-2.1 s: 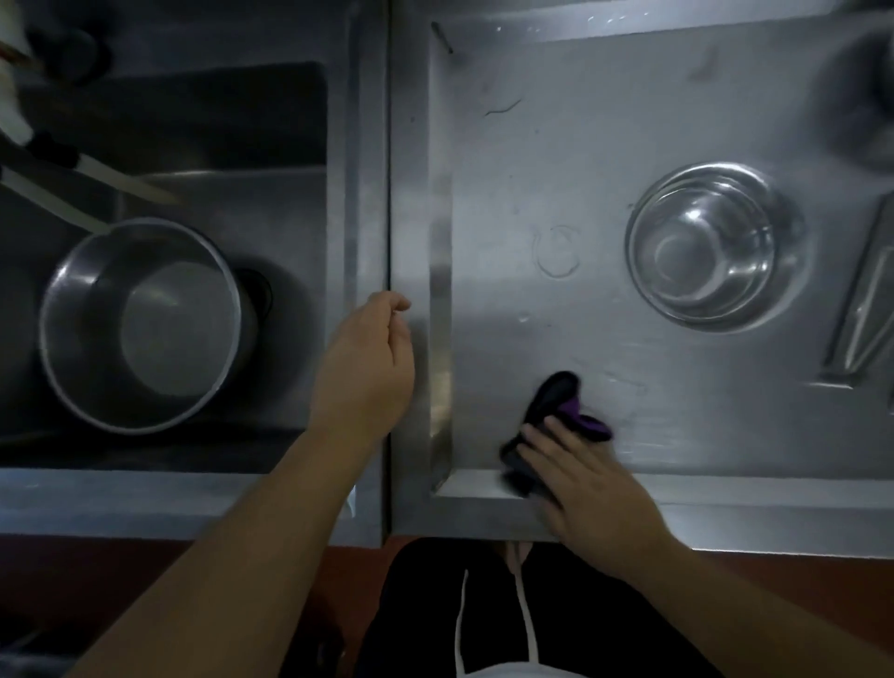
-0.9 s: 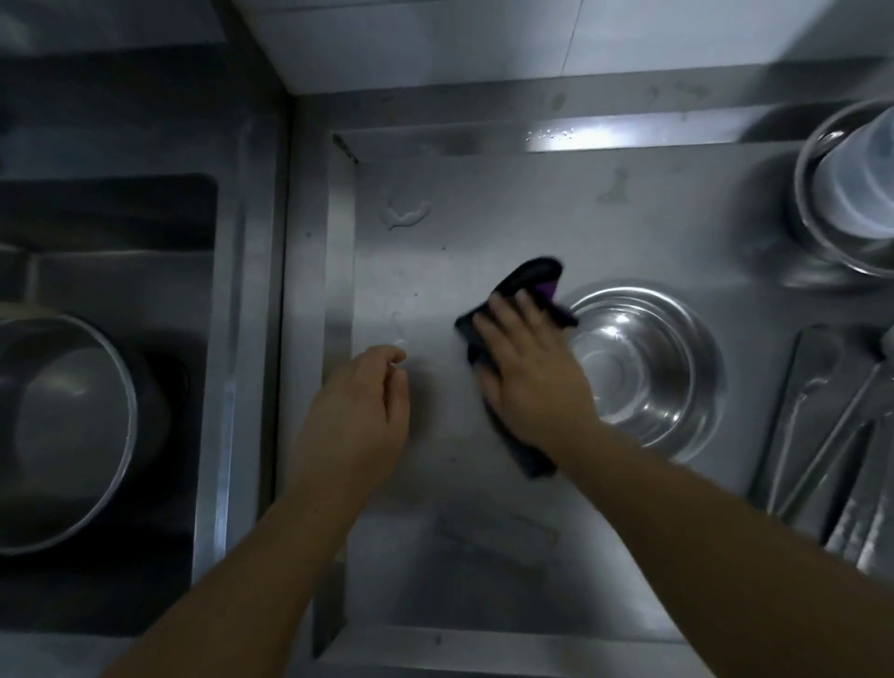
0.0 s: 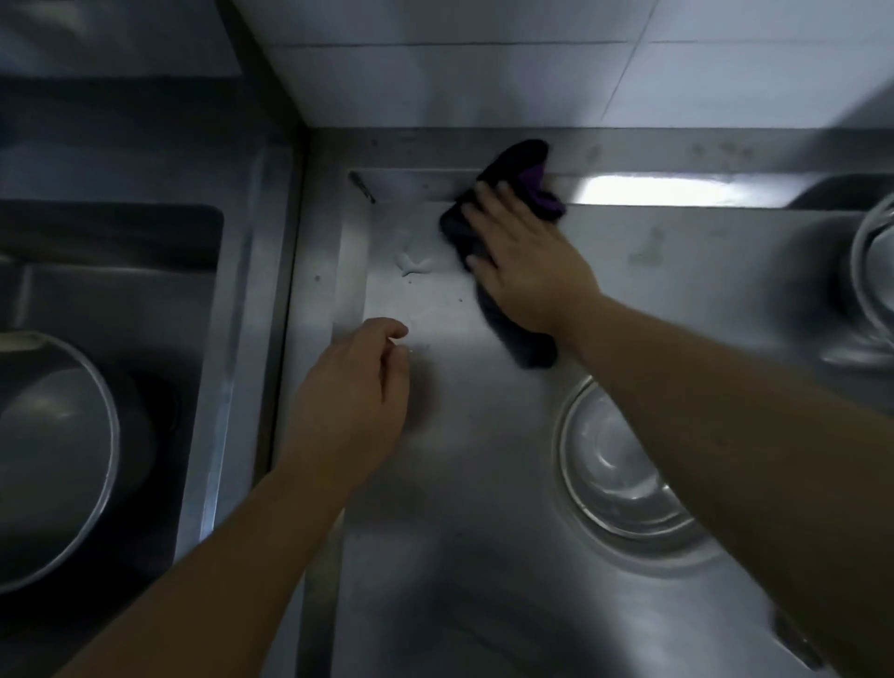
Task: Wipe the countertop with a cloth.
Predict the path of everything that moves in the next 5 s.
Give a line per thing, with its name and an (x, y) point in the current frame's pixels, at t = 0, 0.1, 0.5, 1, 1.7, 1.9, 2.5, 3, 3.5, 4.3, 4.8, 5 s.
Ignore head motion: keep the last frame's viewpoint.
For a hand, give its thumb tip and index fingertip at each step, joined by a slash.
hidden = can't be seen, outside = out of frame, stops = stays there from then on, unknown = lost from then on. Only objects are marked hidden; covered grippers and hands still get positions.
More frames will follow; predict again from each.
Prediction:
dark grey and purple cloth: (503, 245) (597, 241) (630, 217) (383, 225) (471, 249) (481, 289) outside (536, 610) outside outside outside hidden
left hand: (397, 345)/(403, 329) (403, 342)/(410, 327) (368, 359)/(374, 340) (248, 359)/(260, 339) (275, 394)/(284, 371) (278, 424)/(290, 397) (277, 502)/(296, 470) (286, 594)/(303, 584) (268, 677)/(284, 660) outside unknown
right hand: (476, 253)/(478, 203) (576, 234)/(600, 185) (600, 188)/(662, 158) (347, 238)/(355, 191) (441, 265)/(447, 233) (442, 292)/(457, 258) outside (508, 606)/(531, 549) outside/(464, 647) outside unknown

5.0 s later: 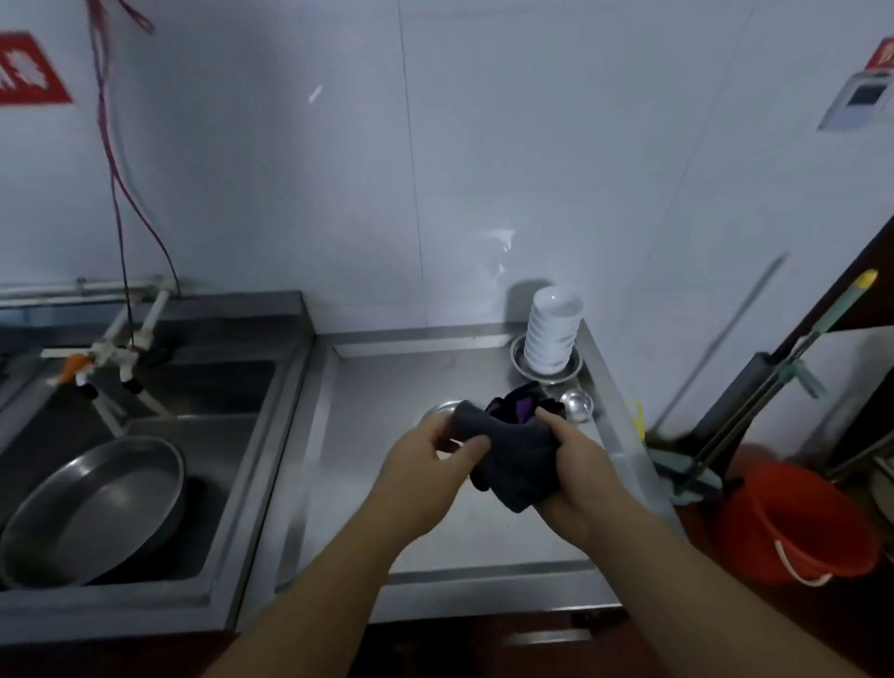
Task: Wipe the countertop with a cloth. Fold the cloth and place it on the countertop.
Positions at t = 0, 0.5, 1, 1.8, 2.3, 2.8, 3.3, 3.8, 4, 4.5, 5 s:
dark grey and purple cloth: (511, 447) (429, 428) (395, 372) (488, 317) (536, 339) (590, 417) (612, 532) (577, 593) (565, 578) (556, 579) (565, 578)
left hand: (482, 435)/(481, 416) (399, 366)/(410, 353) (396, 266)/(407, 282) (365, 217)/(371, 233) (418, 317)/(428, 307) (456, 383)/(476, 383) (491, 521)/(507, 519) (480, 577)/(493, 576) (474, 552)/(482, 547) (491, 565)/(501, 564) (507, 510)/(498, 501)
right hand: (538, 413)/(503, 424) (446, 397)/(423, 407) (414, 344)/(403, 352) (575, 312)/(591, 330) (625, 296)/(666, 304) (690, 399)/(695, 403) (711, 534)/(715, 531) (671, 587)/(661, 587) (659, 557)/(654, 563) (622, 563)/(614, 559) (595, 501)/(600, 502)

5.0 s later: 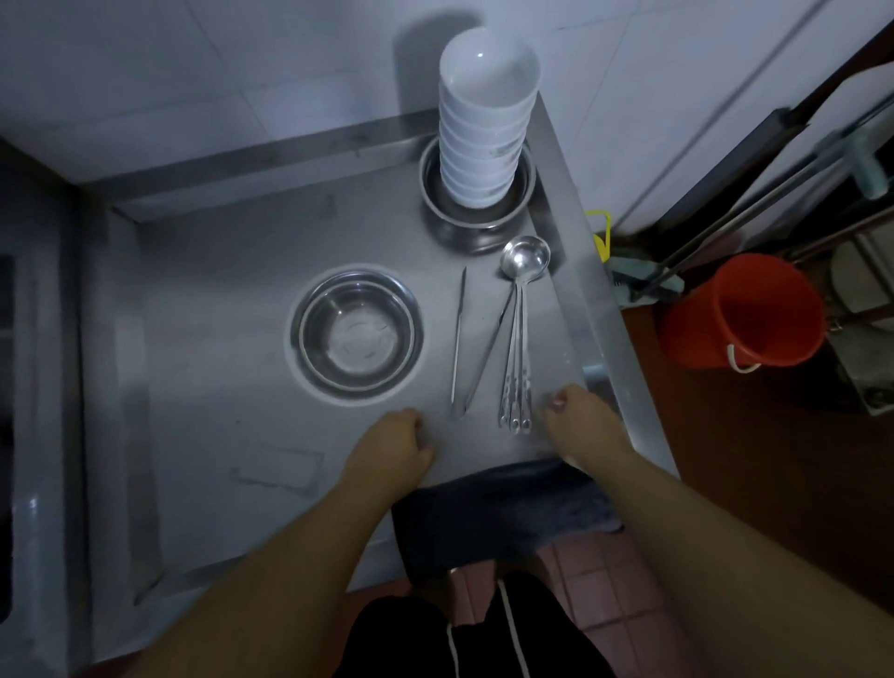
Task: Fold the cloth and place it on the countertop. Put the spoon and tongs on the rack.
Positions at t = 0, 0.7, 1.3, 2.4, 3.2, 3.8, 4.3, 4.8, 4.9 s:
metal tongs: (472, 343) (473, 334) (433, 357) outside hidden hidden hidden hidden hidden
bunch of steel ladle spoons: (520, 322) (521, 308) (533, 309) (238, 572) hidden hidden hidden hidden hidden
left hand: (430, 443)/(418, 425) (486, 363)/(454, 345) (432, 397)/(406, 385) outside unknown
right hand: (549, 409)/(555, 405) (514, 327)/(532, 326) (544, 348)/(552, 345) (364, 536)/(390, 555) unknown

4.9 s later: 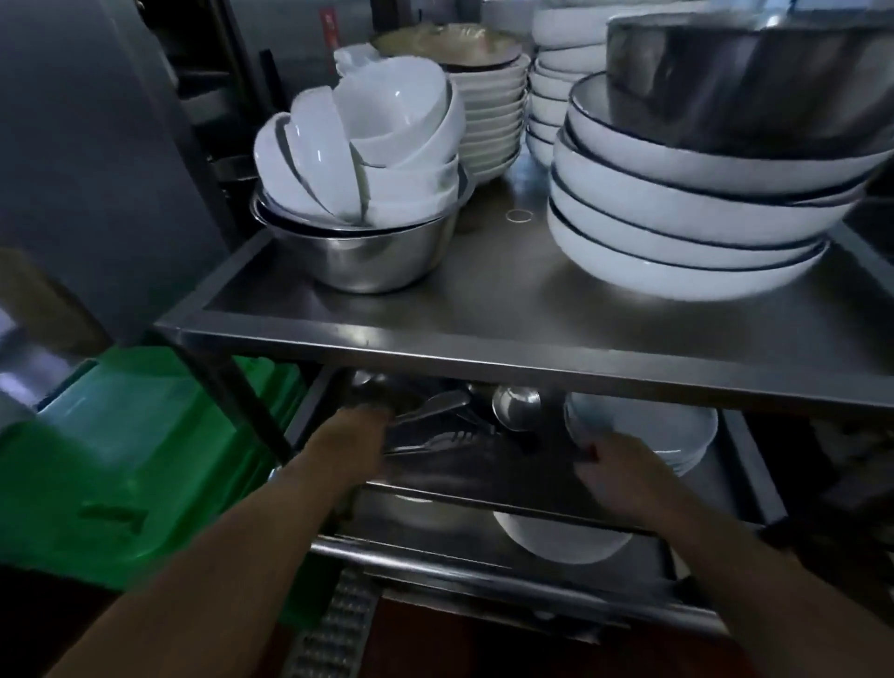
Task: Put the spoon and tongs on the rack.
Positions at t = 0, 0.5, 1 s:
metal tongs: (426, 426) (416, 438) (409, 441)
bunch of steel ladle spoons: (532, 418) (500, 433) (473, 445)
left hand: (387, 446)/(389, 424) (371, 438)/(396, 425) (375, 444)/(394, 403)
right hand: (575, 464)/(580, 467) (545, 470)/(544, 469) (520, 471)/(517, 472)

